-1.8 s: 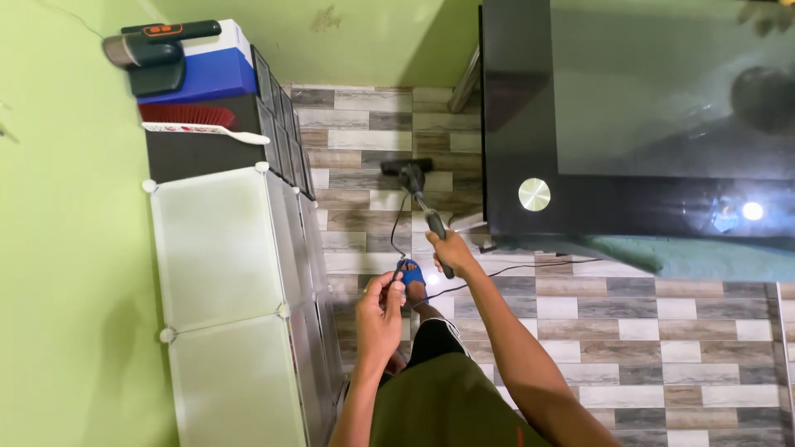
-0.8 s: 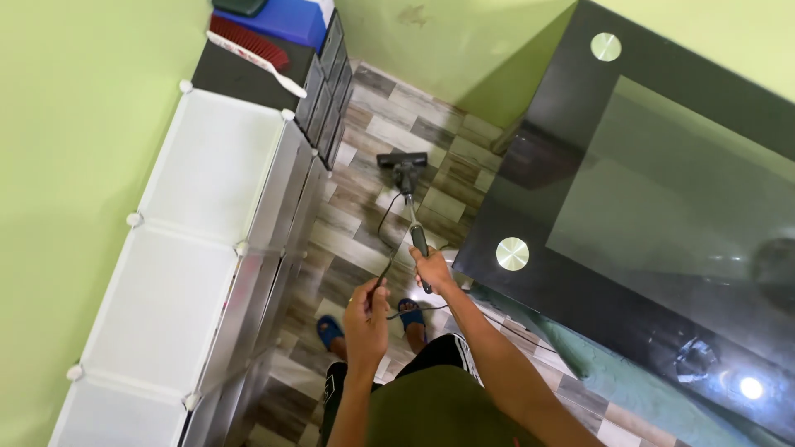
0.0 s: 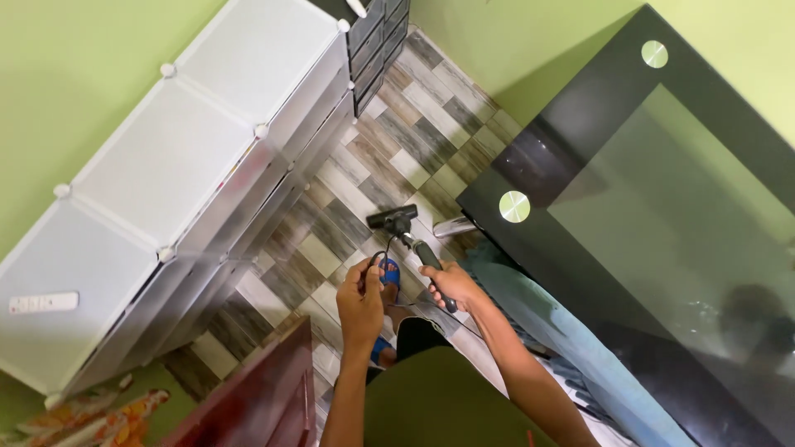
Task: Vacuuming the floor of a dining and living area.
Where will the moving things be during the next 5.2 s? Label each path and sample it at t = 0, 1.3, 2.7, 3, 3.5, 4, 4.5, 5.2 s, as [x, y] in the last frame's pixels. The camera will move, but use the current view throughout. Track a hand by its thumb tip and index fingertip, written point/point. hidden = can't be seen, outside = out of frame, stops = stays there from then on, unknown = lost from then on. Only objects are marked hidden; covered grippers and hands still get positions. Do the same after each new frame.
black stick vacuum cleaner: [406, 237] [380, 179] [452, 314] [474, 337] [442, 313] [460, 351] [386, 281] [351, 301]
black power cord: [371, 261] [369, 263] [441, 393] [458, 413] outside [449, 428] [387, 399] [309, 365]
left hand: [375, 269]/[377, 261] [373, 270]/[373, 263] [448, 413]/[443, 398] [467, 432]/[462, 416] outside [458, 444]/[452, 428] [396, 416]/[388, 403] [309, 375]/[304, 368]
right hand: [420, 268]/[425, 272] [407, 217]/[415, 225] [484, 344]/[487, 349] [506, 356]/[507, 357] [471, 345]/[474, 348] [492, 371]/[491, 363] [421, 302]/[428, 307] [391, 320]/[397, 318]

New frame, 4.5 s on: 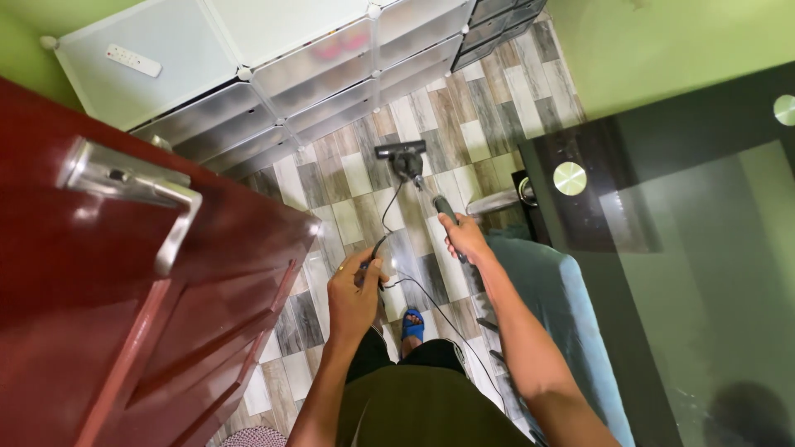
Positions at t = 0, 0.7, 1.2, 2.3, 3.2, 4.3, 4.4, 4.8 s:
black stick vacuum cleaner: [417, 181] [380, 175] [344, 157] [267, 142] [191, 170] [216, 201] [212, 207] [251, 203]
black power cord: [378, 246] [327, 181] [300, 172] [280, 166] [262, 173] [295, 189] [300, 192] [315, 207]
red-brown wooden door: [143, 292] [143, 292] [122, 283] [161, 427] outside stops
left hand: [378, 262]/[376, 251] [322, 187]/[321, 182] [289, 175]/[286, 170] [282, 176]/[270, 185] [271, 167]/[278, 168] [306, 182]/[301, 185] [310, 187]/[307, 191] [323, 203]/[320, 206]
right hand: [439, 215]/[442, 226] [408, 206]/[412, 214] [375, 184]/[381, 189] [299, 136]/[309, 139] [225, 147]/[235, 144] [234, 170]/[250, 167] [231, 181]/[246, 177] [259, 169]/[275, 169]

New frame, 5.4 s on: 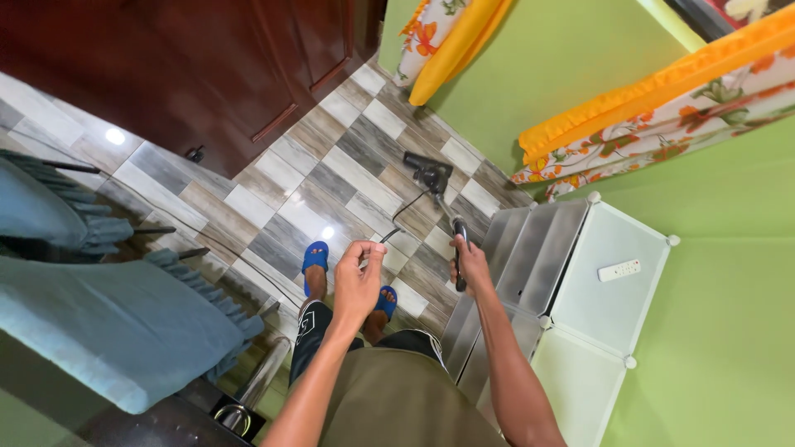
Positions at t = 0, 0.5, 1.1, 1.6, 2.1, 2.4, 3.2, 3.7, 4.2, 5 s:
black stick vacuum cleaner: [441, 200] [433, 172] [415, 199] [376, 110] [350, 66] [326, 72] [318, 111] [295, 124] [269, 129] [265, 161]
black power cord: [383, 240] [349, 237] [358, 217] [302, 147] [252, 111] [234, 111] [222, 171] [196, 178] [181, 172] [170, 186]
left hand: [379, 247]/[380, 249] [347, 242]/[351, 245] [354, 226]/[360, 228] [299, 153]/[306, 160] [248, 115]/[258, 126] [230, 115]/[240, 123] [218, 181]/[230, 183] [192, 187]/[205, 190] [178, 182]/[193, 185] [165, 202]/[178, 201]
right hand: [459, 236]/[450, 246] [447, 205]/[440, 215] [447, 233]/[442, 242] [406, 143]/[399, 158] [364, 92]/[357, 107] [342, 107]/[338, 123] [350, 129]/[356, 145] [326, 148]/[330, 162] [300, 150]/[308, 159] [293, 185]/[307, 190]

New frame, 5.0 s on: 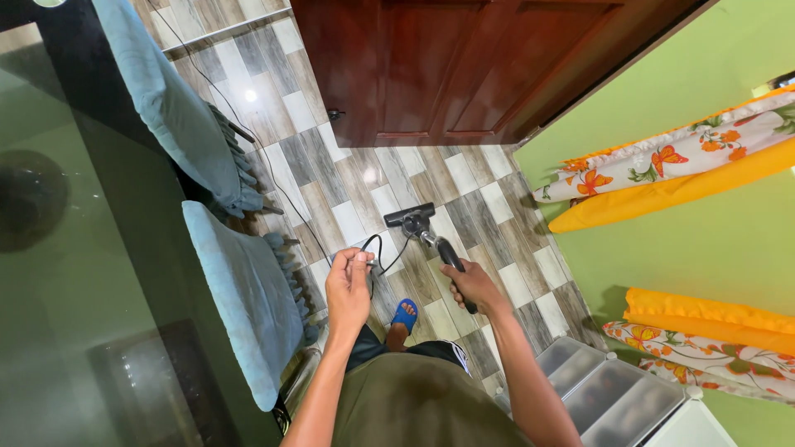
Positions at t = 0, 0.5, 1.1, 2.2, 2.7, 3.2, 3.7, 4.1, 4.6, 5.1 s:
black stick vacuum cleaner: [426, 236] [413, 193] [407, 224] [418, 224] [457, 233] [489, 167] [507, 139] [510, 144] [487, 177] [525, 184]
black power cord: [369, 242] [352, 240] [355, 236] [381, 254] [426, 236] [438, 155] [437, 131] [442, 131] [462, 146] [459, 148]
left hand: [362, 255]/[366, 255] [348, 253]/[354, 253] [349, 249]/[355, 251] [377, 264]/[381, 266] [418, 244]/[420, 247] [434, 157]/[432, 167] [429, 134]/[429, 140] [433, 134]/[434, 140] [454, 148]/[453, 155] [450, 150]/[448, 157]
right hand: [441, 268]/[448, 275] [427, 233]/[433, 239] [432, 257]/[436, 260] [444, 257]/[451, 273] [452, 246]/[444, 260] [483, 178]/[474, 191] [494, 163]/[486, 174] [496, 171]/[488, 178] [484, 194]/[470, 201] [507, 211]/[497, 220]

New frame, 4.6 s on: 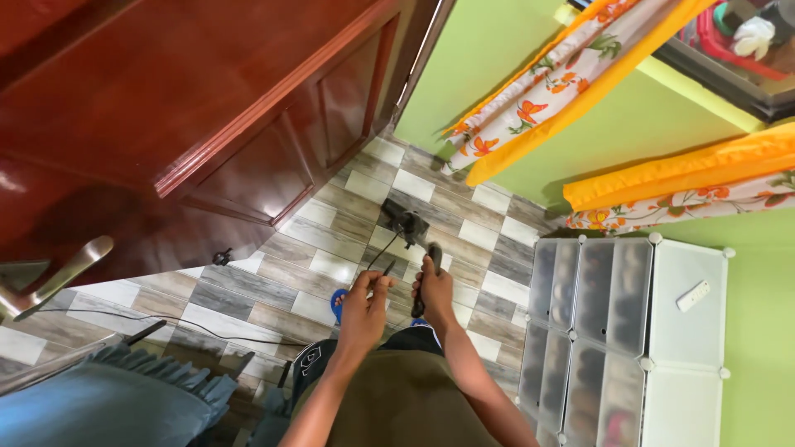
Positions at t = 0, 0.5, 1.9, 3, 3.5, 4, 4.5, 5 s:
black stick vacuum cleaner: [416, 238] [443, 204] [499, 267] [442, 297] [420, 301] [401, 268] [441, 270] [523, 315]
black power cord: [388, 268] [386, 273] [468, 325] [430, 375] [397, 361] [389, 377] [447, 364] [523, 359]
left hand: [384, 279]/[385, 280] [382, 285]/[384, 287] [467, 339]/[466, 337] [433, 391]/[434, 386] [401, 375]/[405, 369] [392, 393]/[398, 386] [449, 378]/[450, 373] [524, 371]/[521, 370]
right hand: [426, 256]/[420, 270] [448, 238]/[447, 250] [509, 291]/[507, 307] [464, 327]/[475, 338] [444, 312]/[454, 325] [430, 295]/[438, 307] [477, 300]/[484, 317] [531, 331]/[525, 345]

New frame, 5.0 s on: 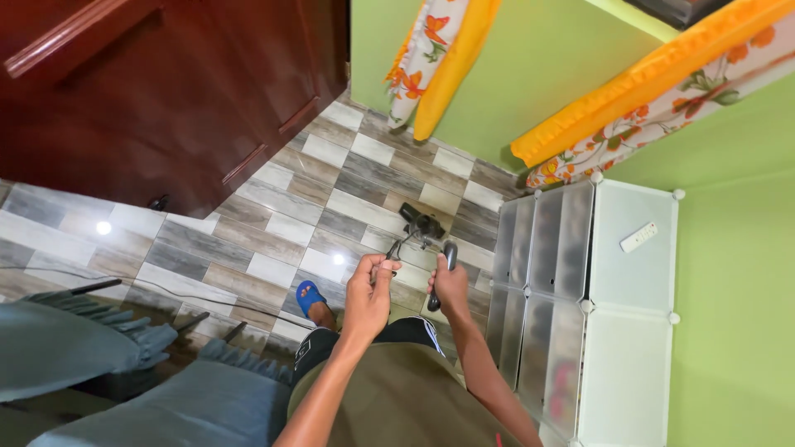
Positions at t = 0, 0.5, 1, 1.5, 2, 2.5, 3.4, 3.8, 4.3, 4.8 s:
black stick vacuum cleaner: [432, 240] [450, 207] [425, 231] [467, 180] [476, 171] [466, 236] [483, 173] [382, 182] [190, 241] [40, 291]
black power cord: [391, 253] [403, 247] [389, 217] [412, 193] [430, 192] [443, 203] [408, 189] [322, 204] [134, 281] [38, 324]
left hand: [388, 263]/[391, 266] [400, 257]/[401, 261] [380, 225]/[384, 229] [405, 201]/[408, 208] [424, 199]/[427, 206] [432, 208]/[435, 215] [404, 197]/[405, 204] [319, 216]/[326, 218] [137, 293]/[152, 287] [48, 336]/[64, 326]
right hand: [440, 255]/[435, 270] [457, 228]/[452, 242] [423, 251]/[416, 266] [470, 209]/[470, 222] [479, 208]/[487, 220] [463, 260]/[459, 277] [468, 205]/[474, 209] [389, 218]/[396, 218] [235, 254]/[245, 251] [89, 287]/[104, 284]

